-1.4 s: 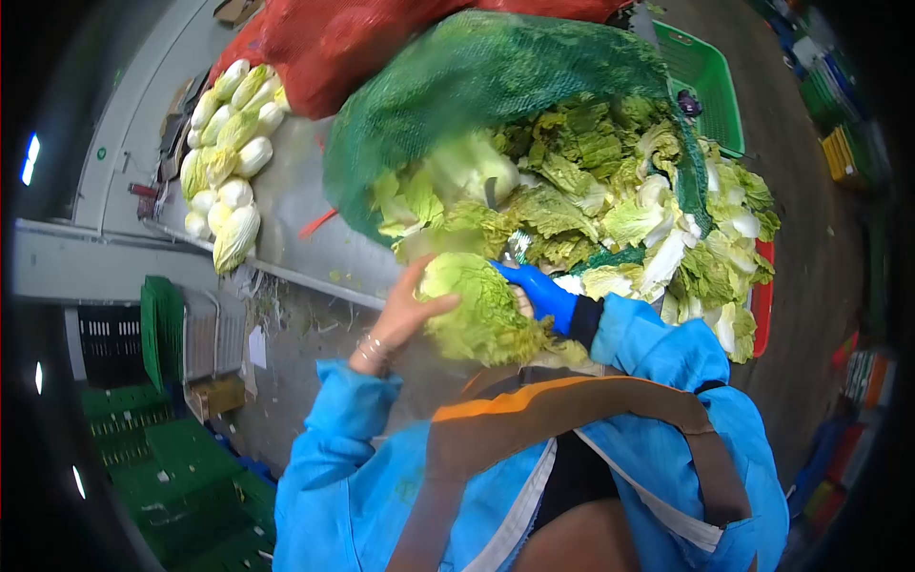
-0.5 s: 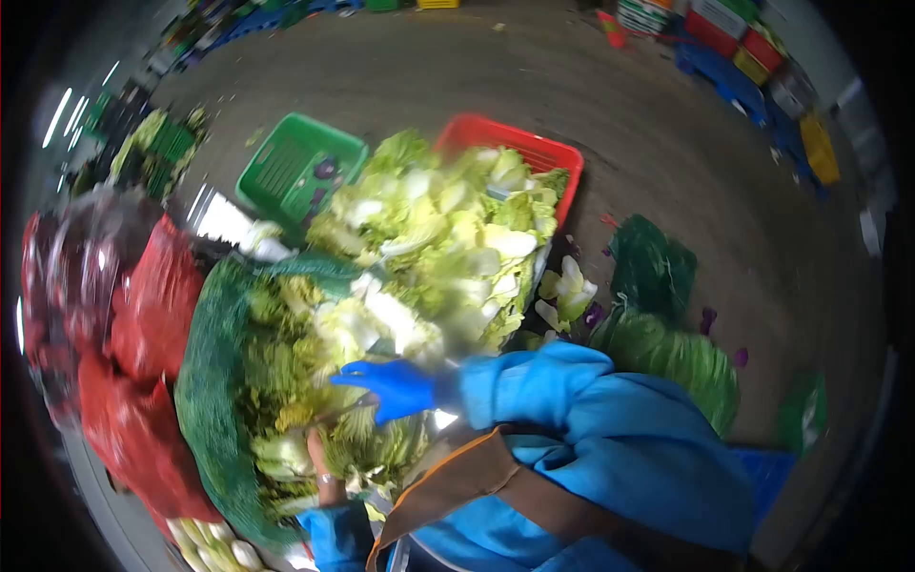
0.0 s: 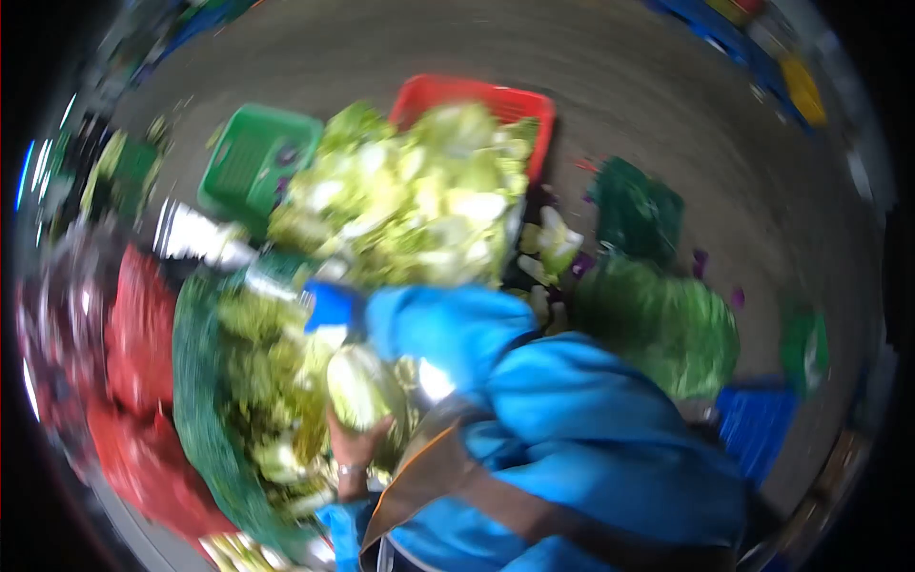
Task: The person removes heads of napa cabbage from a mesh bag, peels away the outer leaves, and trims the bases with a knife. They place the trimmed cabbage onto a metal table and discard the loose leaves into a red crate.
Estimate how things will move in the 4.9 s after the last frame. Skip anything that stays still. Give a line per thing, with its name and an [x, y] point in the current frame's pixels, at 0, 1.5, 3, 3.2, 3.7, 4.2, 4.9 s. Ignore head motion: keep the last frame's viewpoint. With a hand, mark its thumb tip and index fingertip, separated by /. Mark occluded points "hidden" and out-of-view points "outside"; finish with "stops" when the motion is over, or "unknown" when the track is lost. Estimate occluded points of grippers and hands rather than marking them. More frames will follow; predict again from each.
curved knife with wooden handle: hidden [362, 349] [338, 364] [308, 312] [298, 418] [300, 427] [303, 441]
large napa cabbage head: [363, 392] [354, 401] [345, 453] [339, 456] [337, 450] [342, 460] [249, 468]
left hand: [387, 421]/[335, 399] [390, 416]/[333, 417] [346, 455]/[320, 436] [327, 459]/[316, 438] [311, 447]/[303, 447] [367, 461]/[316, 452] [295, 516]/[266, 492]
right hand: [307, 328]/[307, 295] [393, 351]/[383, 345] [370, 395]/[356, 378] [330, 354]/[315, 333] [327, 448]/[314, 426] [309, 420]/[293, 397] [299, 456]/[292, 434]

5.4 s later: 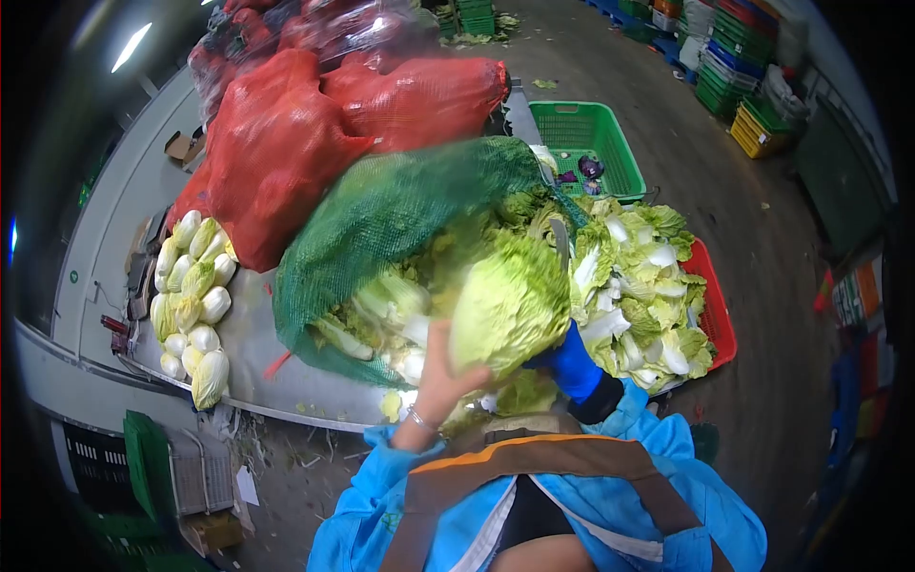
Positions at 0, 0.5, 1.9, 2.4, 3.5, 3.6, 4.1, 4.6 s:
curved knife with wooden handle: [562, 255] hidden [557, 344] [535, 339] [619, 302] [628, 298] [573, 289] [566, 305]
large napa cabbage head: [510, 305] [528, 323] [491, 380] [511, 368] [468, 322] [461, 296] [504, 296] [520, 305]
left hand: [486, 367]/[460, 315] [477, 353]/[476, 336] [497, 422]/[477, 363] [526, 397]/[503, 331] [450, 341]/[427, 301] [458, 338]/[417, 283] [522, 352]/[466, 304] [512, 345]/[481, 302]
right hand: [525, 354]/[523, 315] [543, 322]/[528, 303] [568, 350]/[565, 346] [519, 389]/[519, 339] [577, 348]/[590, 313] [596, 327]/[585, 301] [532, 328]/[545, 280] [528, 341]/[533, 332]

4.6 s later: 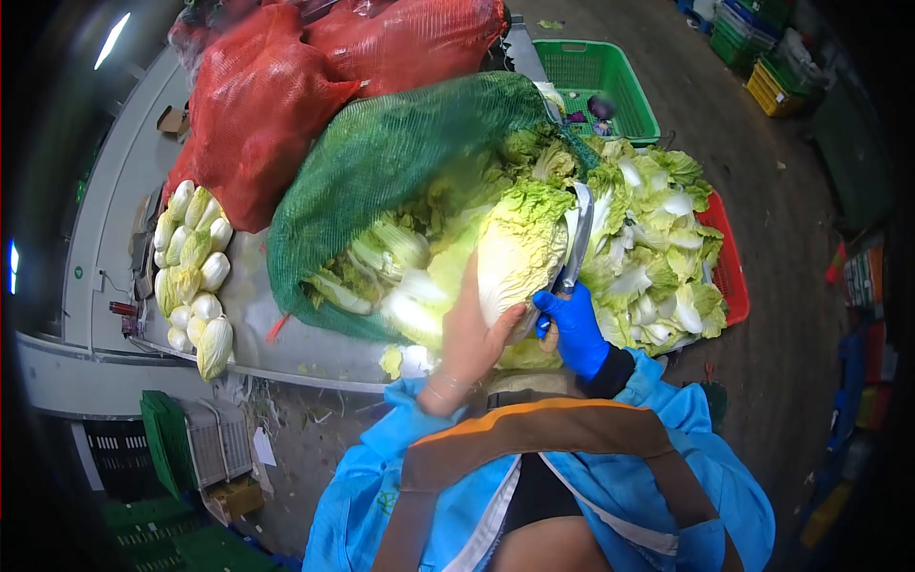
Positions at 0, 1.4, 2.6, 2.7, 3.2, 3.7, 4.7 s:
curved knife with wooden handle: [575, 255] [590, 248] [587, 224] [596, 220] [641, 211] [738, 164] [649, 196]
large napa cabbage head: [522, 255] [539, 260] [548, 248] [551, 244] [570, 195] [700, 117] [595, 185]
left hand: [513, 301]/[476, 251] [494, 347]/[487, 294] [453, 217]/[456, 214] [446, 225]/[452, 231] [561, 245]/[517, 180] [603, 270]/[605, 238] [522, 191]/[527, 177]
right hand: [531, 295]/[537, 284] [564, 286]/[553, 273] [600, 273]/[549, 261] [599, 267]/[554, 257] [585, 256]/[611, 197] [716, 167]/[686, 160] [632, 226]/[593, 210]

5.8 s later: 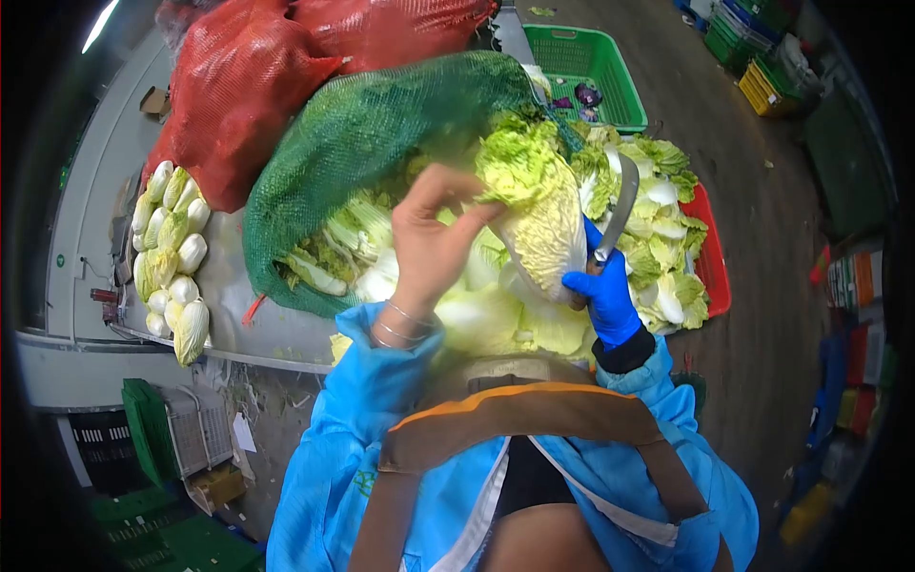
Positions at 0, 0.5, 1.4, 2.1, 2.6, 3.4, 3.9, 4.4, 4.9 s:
curved knife with wooden handle: [615, 226] [573, 228] [530, 270] [580, 237] [593, 252] [664, 213] [677, 240] [661, 231] [606, 215]
large napa cabbage head: [536, 212] [507, 250] [484, 320] [504, 257] [494, 293] [493, 320] [479, 318] [485, 333] [461, 327]
left hand: [492, 215]/[479, 193] [516, 288]/[469, 171] [510, 323]/[487, 295] [503, 329]/[457, 237] [504, 329]/[471, 269] [497, 344]/[471, 291] [483, 336]/[451, 290] [509, 364]/[470, 296] [483, 369]/[456, 304]
right hand: [559, 278]/[572, 211] [554, 250]/[534, 254] [553, 269]/[553, 271] [534, 280]/[534, 238] [534, 286]/[539, 238] [579, 245]/[582, 233] [591, 296]/[591, 261] [585, 282]/[587, 256] [538, 292]/[526, 258]

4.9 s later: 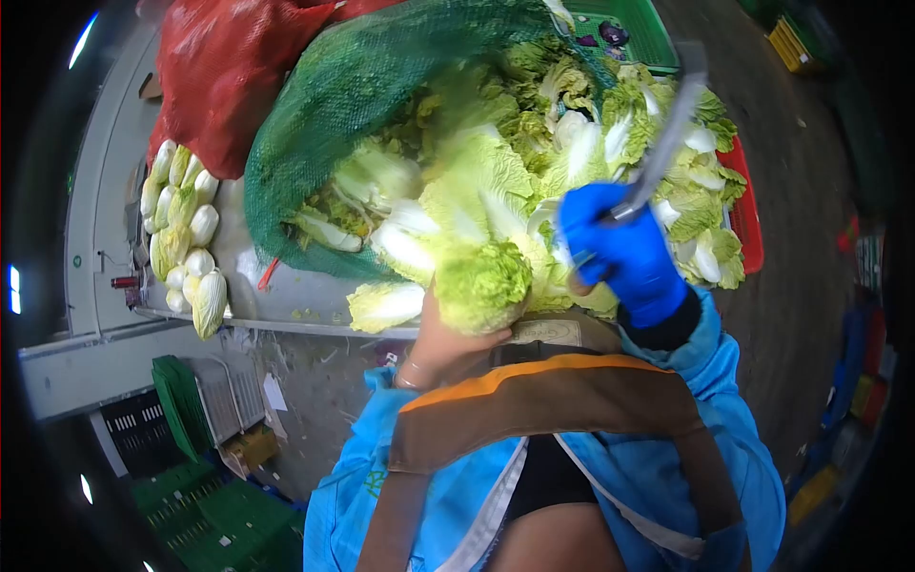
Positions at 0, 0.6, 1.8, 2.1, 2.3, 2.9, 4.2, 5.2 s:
curved knife with wooden handle: [655, 160] [612, 125] hidden hidden hidden [627, 190] [437, 219] [384, 254]
large napa cabbage head: [482, 287] [474, 252] [536, 252] [550, 226] [567, 209] [532, 191] [142, 267] hidden
left hand: [507, 335]/[475, 260] [468, 293]/[484, 225] [487, 208]/[482, 181] [398, 219]/[402, 219] [513, 330]/[515, 323] [517, 200]/[483, 138] [150, 266]/[156, 283] [374, 374]/[364, 369]
right hand: [571, 254]/[557, 211] [578, 178]/[595, 114] [584, 261]/[536, 243] [597, 229]/[542, 224] [600, 211]/[558, 208] [615, 224]/[594, 195] [433, 250]/[434, 252] [398, 307]/[402, 297]

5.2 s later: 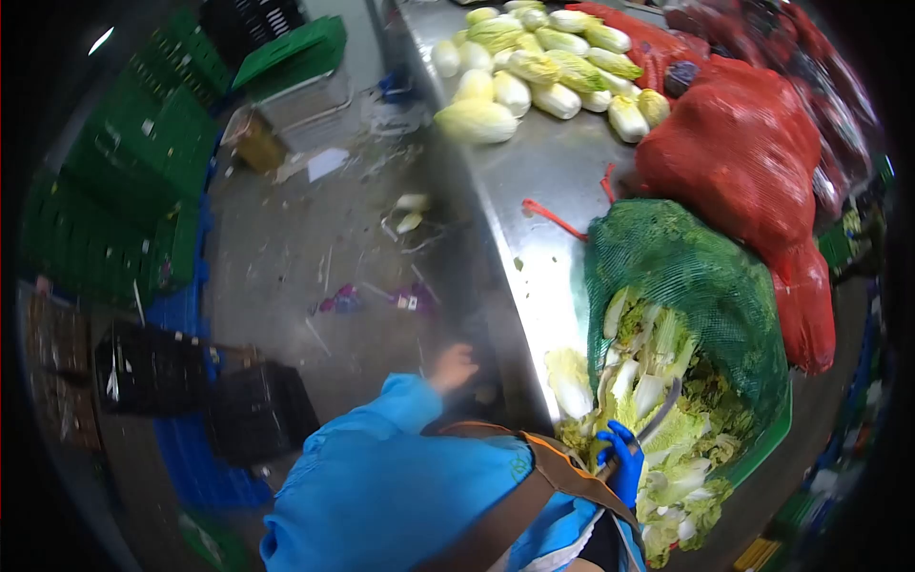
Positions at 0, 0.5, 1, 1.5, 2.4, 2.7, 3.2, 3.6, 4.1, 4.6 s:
curved knife with wooden handle: [655, 419] [455, 337] [396, 181] [413, 159] [384, 113] [384, 50] [426, 62] [458, 295] [581, 475] [681, 445]
small pale yellow napa cabbage: [412, 202] [412, 202] [412, 202] [412, 202] [390, 137] [389, 79] [459, 98] [475, 331] [559, 448] [648, 443]
pale yellow cabbage leaf: [409, 222] [409, 222] [409, 222] [409, 222] [374, 138] [365, 78] [441, 47] [688, 181] [692, 403] hidden
left hand: [477, 369]/[473, 350] [375, 423]/[378, 433] [298, 266]/[298, 268] [311, 241]/[313, 245] [357, 128]/[347, 131] [351, 66]/[355, 74] [403, 46]/[408, 57] [603, 139]/[622, 152] [555, 386]/[619, 434] [669, 435]/[701, 421]
right hand: [616, 439]/[613, 429] [440, 363]/[433, 354] [388, 196]/[389, 197] [402, 161]/[405, 167] [370, 120]/[373, 122] [361, 61]/[369, 61] [407, 65]/[424, 68] [426, 284]/[466, 261] [572, 464]/[579, 433] [663, 472]/[666, 469]

